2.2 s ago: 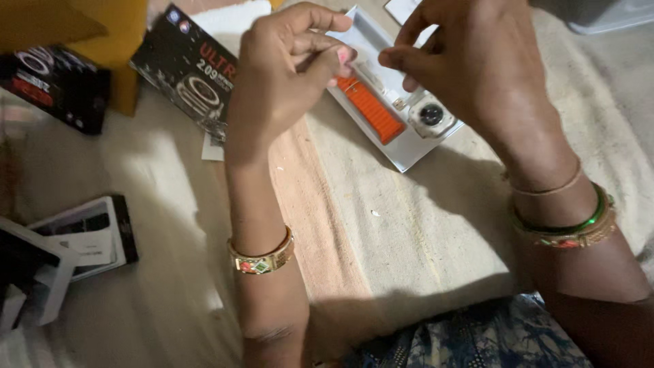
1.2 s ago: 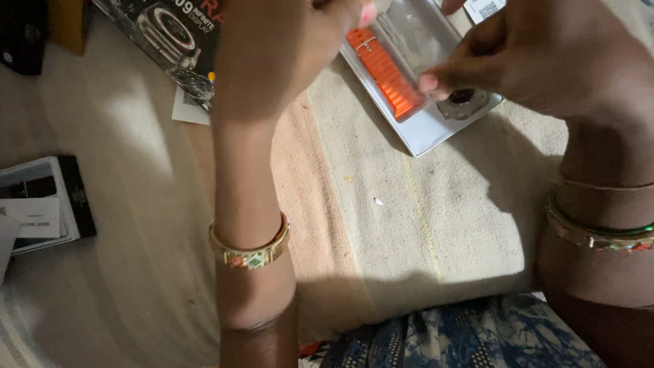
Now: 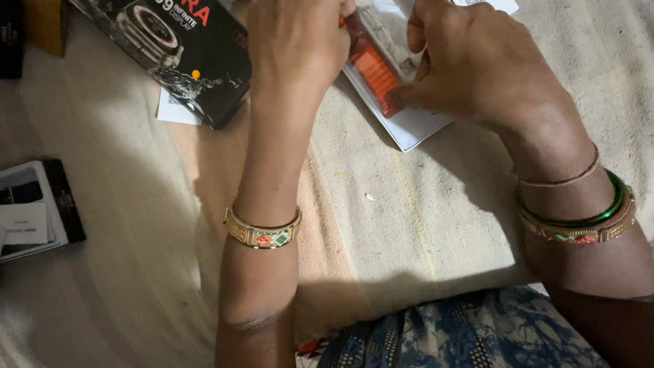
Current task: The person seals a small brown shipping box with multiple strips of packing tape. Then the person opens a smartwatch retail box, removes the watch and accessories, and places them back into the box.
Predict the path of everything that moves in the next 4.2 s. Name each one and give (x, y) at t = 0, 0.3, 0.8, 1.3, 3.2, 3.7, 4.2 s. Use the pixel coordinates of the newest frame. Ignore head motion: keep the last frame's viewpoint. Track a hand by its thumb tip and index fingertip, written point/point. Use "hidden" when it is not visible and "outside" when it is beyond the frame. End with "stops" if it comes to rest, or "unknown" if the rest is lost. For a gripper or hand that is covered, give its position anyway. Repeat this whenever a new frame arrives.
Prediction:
orange watch strap: (372, 65) (385, 92) (387, 79) (379, 73) (386, 38) stops
clear tape strip: (376, 56) (389, 84) (389, 79) (381, 69) hidden hidden hidden
left hand: (342, 20)/(332, 12) (371, 32)/(373, 30) (371, 69)/(374, 52) (372, 63)/(370, 28) unknown
right hand: (395, 107)/(423, 50) (395, 104)/(416, 52) (407, 102)/(459, 61) (402, 91)/(404, 68) unknown

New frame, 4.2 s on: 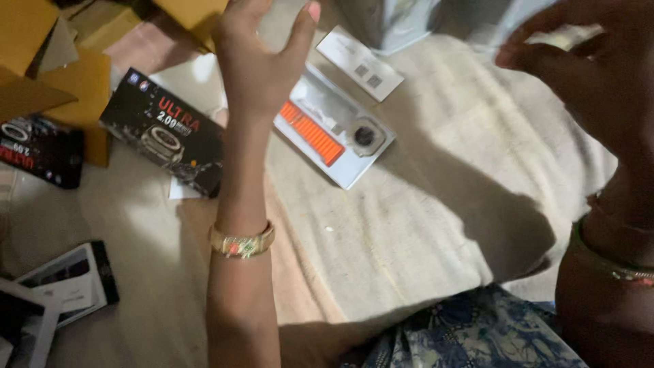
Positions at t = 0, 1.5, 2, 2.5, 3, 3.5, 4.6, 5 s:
orange watch strap: (311, 132) (324, 135) (333, 145) (330, 141) (340, 134) (337, 148) (323, 139) (323, 144)
clear tape strip: (490, 41) (307, 111) (307, 111) (314, 120) (320, 111) (325, 117) (321, 130) (331, 131)
left hand: (313, 11)/(296, 6) (282, 98)/(286, 108) (280, 91)/(286, 102) (291, 93)/(298, 97) (298, 103)/(300, 98) (328, 122)/(306, 110) (293, 113)/(289, 107) (300, 98)/(296, 93)
right hand: (511, 62)/(524, 53) (302, 113)/(303, 105) (314, 113)/(314, 107) (296, 121)/(299, 108) (331, 111)/(331, 102) (332, 101)/(331, 97) (334, 135)/(314, 117) (353, 159)/(314, 119)

